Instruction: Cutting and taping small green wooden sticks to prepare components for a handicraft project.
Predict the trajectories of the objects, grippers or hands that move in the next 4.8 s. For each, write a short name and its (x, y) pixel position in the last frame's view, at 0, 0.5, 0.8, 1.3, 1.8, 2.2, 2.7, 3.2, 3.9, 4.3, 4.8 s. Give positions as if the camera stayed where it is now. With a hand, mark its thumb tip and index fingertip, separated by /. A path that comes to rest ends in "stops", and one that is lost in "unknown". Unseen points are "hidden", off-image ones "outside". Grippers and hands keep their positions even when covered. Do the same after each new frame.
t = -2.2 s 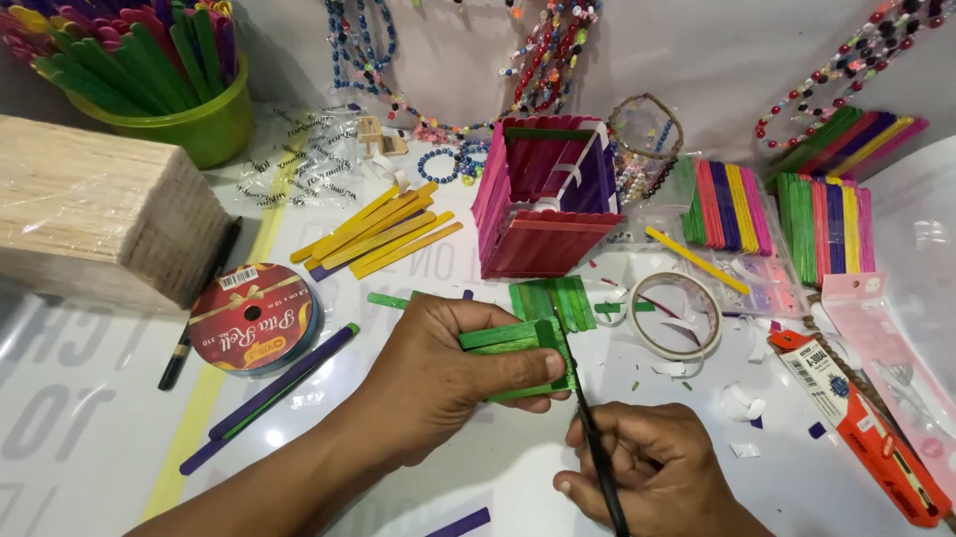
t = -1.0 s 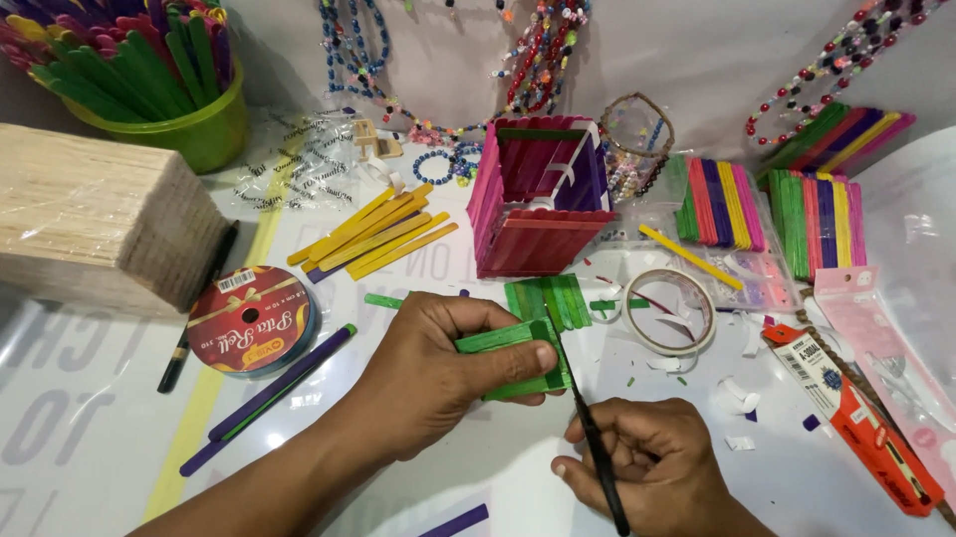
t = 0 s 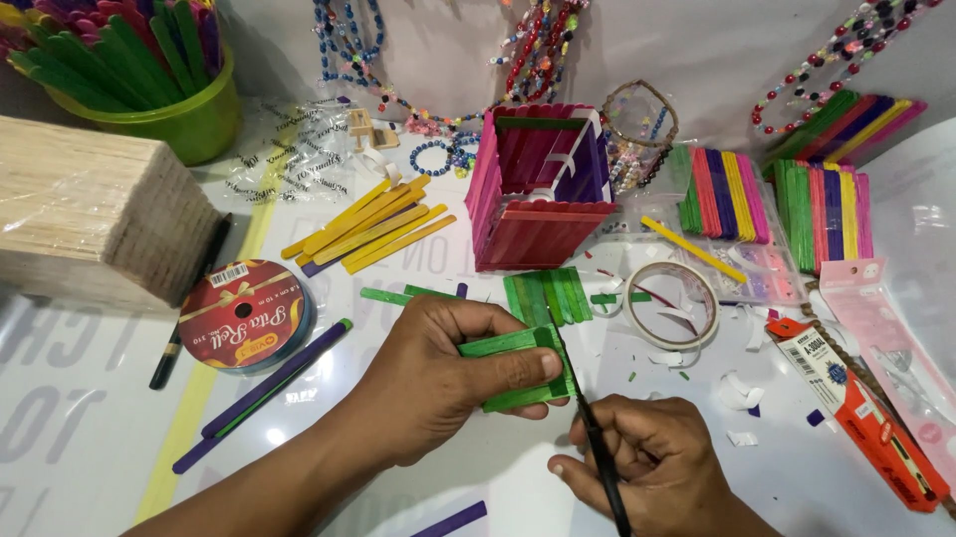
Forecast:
green craft-stick panel: (520, 370) (518, 370) (527, 381) (526, 378) (524, 380) (525, 381) (525, 381) (523, 382) (526, 381) (534, 399) (541, 409)
black-handled scissors: (589, 418) (587, 413) (589, 425) (589, 419) (587, 418) (589, 414) (586, 422) (585, 424) (585, 417) (590, 427) (587, 398)
left hand: (556, 364)/(549, 365) (555, 363)/(546, 364) (565, 376)/(556, 382) (563, 371)/(552, 376) (556, 357)/(548, 366) (559, 360)/(551, 369) (558, 358)/(544, 372) (558, 361)/(547, 373) (556, 358)/(548, 367) (564, 373)/(552, 382) (575, 388)/(565, 392)
right hand: (548, 463)/(574, 445) (551, 452)/(568, 428) (541, 483)/(567, 448) (547, 475)/(569, 450) (545, 467)/(572, 446) (550, 456)/(577, 444) (539, 473)/(566, 445) (541, 478)/(563, 444) (544, 453)/(578, 453) (542, 477)/(577, 462) (544, 450)/(614, 459)

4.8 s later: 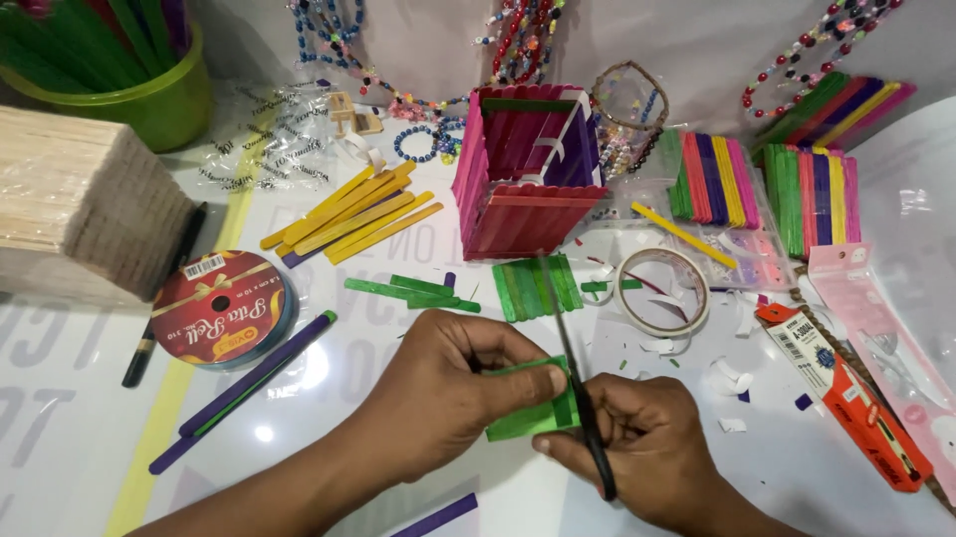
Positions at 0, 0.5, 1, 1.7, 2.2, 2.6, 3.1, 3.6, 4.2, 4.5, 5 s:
green craft-stick panel: (530, 400) (513, 348) (514, 349) (520, 359) (540, 340) (534, 344) (535, 361) (535, 364) (534, 366) (535, 368) (515, 346)
black-handled scissors: (577, 388) (761, 299) (757, 299) (748, 300) stops
left hand: (564, 378)/(555, 382) (548, 368)/(525, 320) (544, 359)/(521, 335) (541, 350)/(518, 322) (538, 352)/(513, 297) (547, 368)/(541, 352) (552, 373)/(537, 383) (559, 378)/(526, 394) (558, 380)/(539, 387) (559, 383)/(545, 380) (535, 358)/(527, 351)
right hand: (534, 441)/(604, 449) (720, 354)/(779, 340) (745, 366)/(811, 323) (721, 312)/(721, 283) (558, 357)/(573, 347) (563, 368)/(567, 339) (554, 374)/(554, 365) (558, 368)/(556, 356) (558, 363)/(560, 362) (561, 366)/(563, 365) (755, 348)/(774, 310)

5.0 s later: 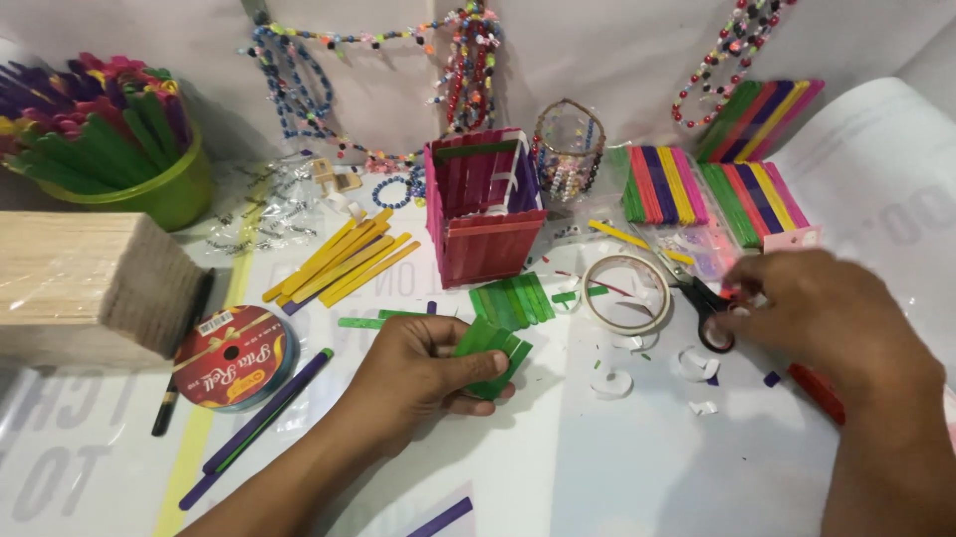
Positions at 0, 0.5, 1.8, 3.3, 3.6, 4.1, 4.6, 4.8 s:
green craft-stick panel: (490, 357) (483, 360) (476, 351) (521, 392) (499, 357) (463, 335) (460, 324) (457, 324)
black-handled scissors: (696, 291) (694, 292) (829, 273) (531, 367) (543, 365) (549, 346) (537, 367) (533, 370)
left hand: (508, 365)/(503, 360) (507, 366)/(493, 368) (507, 370)/(494, 367) (550, 412)/(551, 404) (527, 375)/(528, 369) (497, 342)/(497, 341) (495, 344)/(489, 339) (493, 345)/(490, 334)
right hand: (712, 333)/(728, 296) (715, 328)/(724, 320) (847, 321)/(789, 283) (548, 477)/(540, 456) (585, 442)/(490, 365) (546, 431)/(535, 379) (536, 466)/(534, 399) (536, 468)/(534, 401)

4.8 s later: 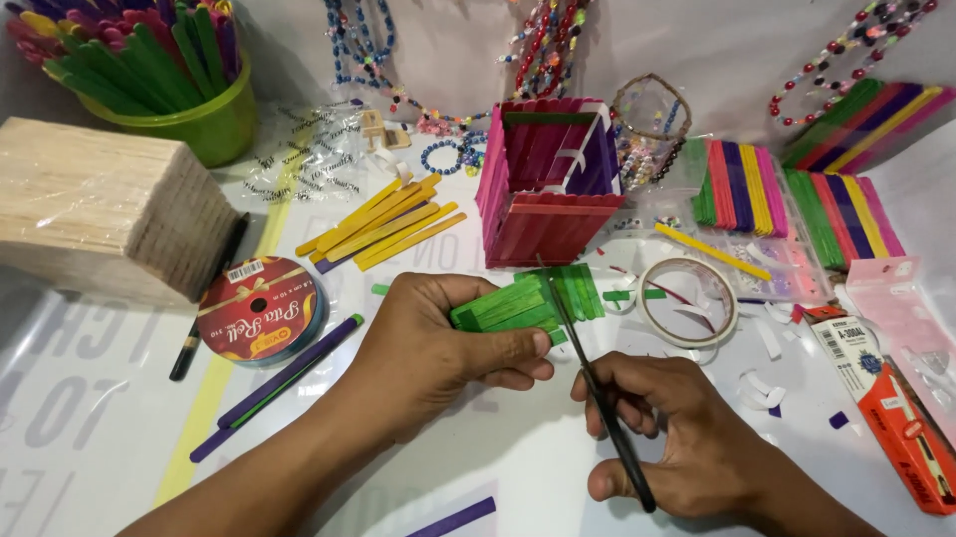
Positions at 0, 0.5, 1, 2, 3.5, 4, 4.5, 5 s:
green craft-stick panel: (509, 315) (507, 323) (506, 321) (507, 327) (511, 324) (527, 351) (528, 354) (527, 360)
left hand: (549, 344)/(544, 331) (548, 348)/(545, 338) (551, 349)/(543, 340) (554, 353)/(542, 340) (550, 339)/(547, 334) (566, 369)/(564, 366) (566, 360)/(565, 366) (571, 369)/(575, 374)
right hand: (579, 488)/(579, 410) (572, 490)/(583, 401) (570, 492)/(589, 398) (574, 498)/(585, 403) (556, 448)/(593, 400) (556, 497)/(595, 408) (557, 480)/(602, 413) (555, 482)/(597, 413)

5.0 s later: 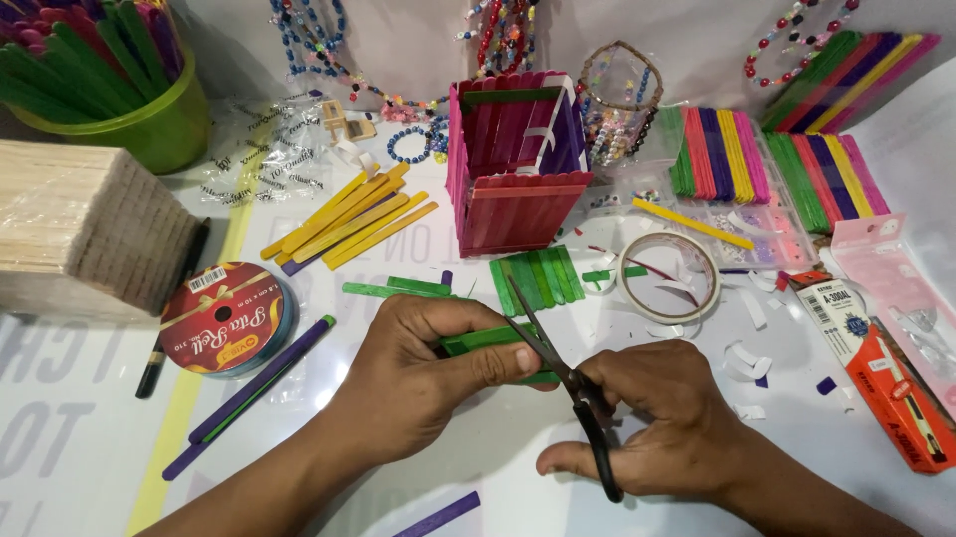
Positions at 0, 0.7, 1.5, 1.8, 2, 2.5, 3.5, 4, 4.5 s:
green craft-stick panel: (494, 352) (488, 323) (519, 346) (519, 351) (514, 355) (502, 352) (503, 365) (512, 376) (513, 380)
black-handled scissors: (572, 382) (574, 356) (628, 291) (630, 291) (617, 307) (579, 363) (566, 372) (569, 379) (571, 381)
left hand: (539, 359)/(545, 363) (522, 332)/(526, 328) (528, 324)/(556, 327) (534, 332)/(546, 339) (533, 335)/(542, 349) (509, 330)/(528, 341) (526, 346)/(531, 348) (534, 358)/(540, 359) (537, 361)/(541, 365)
right hand: (537, 472)/(576, 400) (542, 449)/(577, 382) (565, 373)/(575, 319) (569, 376)/(578, 323) (560, 391)/(569, 336) (552, 458)/(572, 381) (534, 456)/(574, 392) (531, 466)/(582, 400) (530, 469)/(588, 409)

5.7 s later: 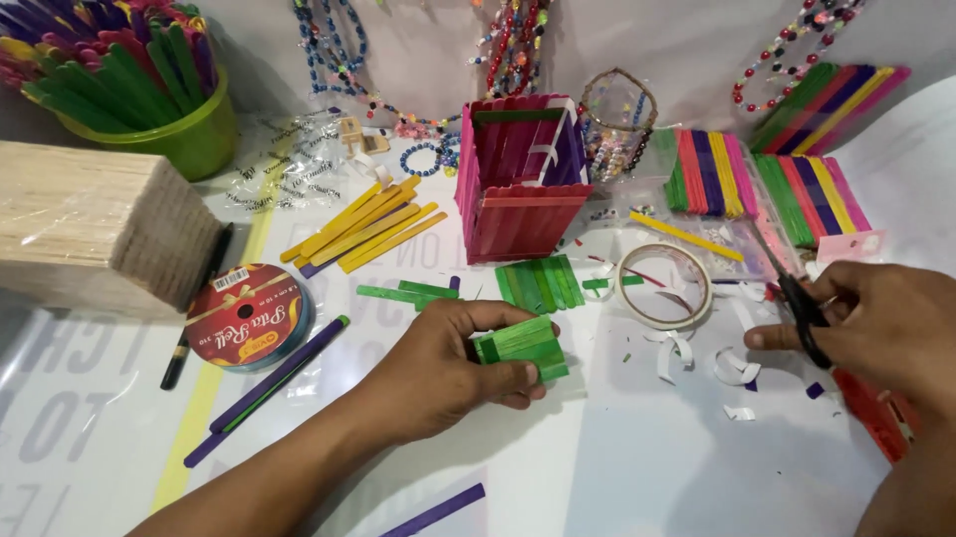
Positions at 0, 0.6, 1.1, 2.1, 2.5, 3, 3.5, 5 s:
green craft-stick panel: (523, 351) (543, 362) (538, 360) (535, 368) (539, 381) (535, 396) (534, 385) (534, 385)
black-handled scissors: (787, 286) (761, 287) (744, 289) stops
short green stick piece: (427, 289) (427, 289) (427, 289) (427, 289) (427, 289) (427, 289) (443, 297) (537, 390)
left hand: (540, 377)/(555, 341) (548, 372)/(529, 365) (543, 354)/(478, 377) (558, 372)/(558, 364) (545, 358)/(549, 368) (373, 173)/(414, 219) (429, 304)/(413, 300) (527, 398)/(523, 389)
right hand: (739, 338)/(821, 328) (745, 353)/(818, 304) (717, 294)/(706, 273) (558, 357)/(557, 364) (558, 364)/(560, 370) (548, 371)/(560, 391) (567, 328)/(566, 322) (556, 379)/(545, 372)

